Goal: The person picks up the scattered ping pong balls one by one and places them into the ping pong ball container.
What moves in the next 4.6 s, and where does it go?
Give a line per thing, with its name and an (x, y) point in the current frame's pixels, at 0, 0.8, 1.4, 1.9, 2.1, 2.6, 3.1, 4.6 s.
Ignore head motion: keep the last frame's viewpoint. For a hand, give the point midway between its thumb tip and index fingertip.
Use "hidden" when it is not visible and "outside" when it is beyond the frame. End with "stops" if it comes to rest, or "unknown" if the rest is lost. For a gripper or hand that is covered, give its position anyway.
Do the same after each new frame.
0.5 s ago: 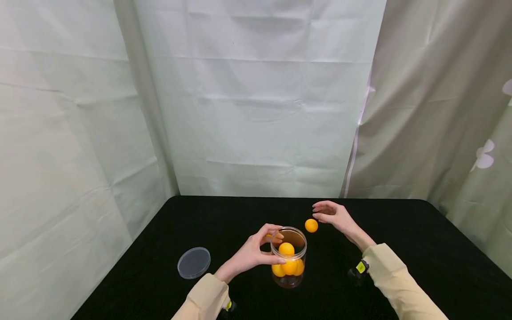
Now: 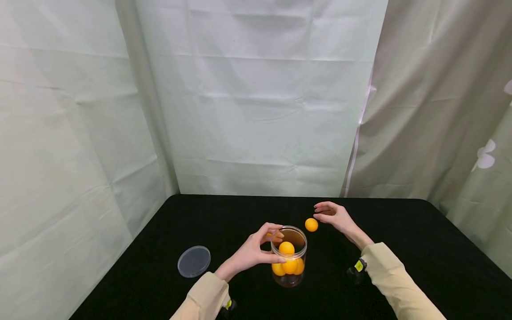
right hand: (308, 211) (307, 215) (305, 217) (303, 220) (303, 221) (302, 222) (302, 223) (303, 217)

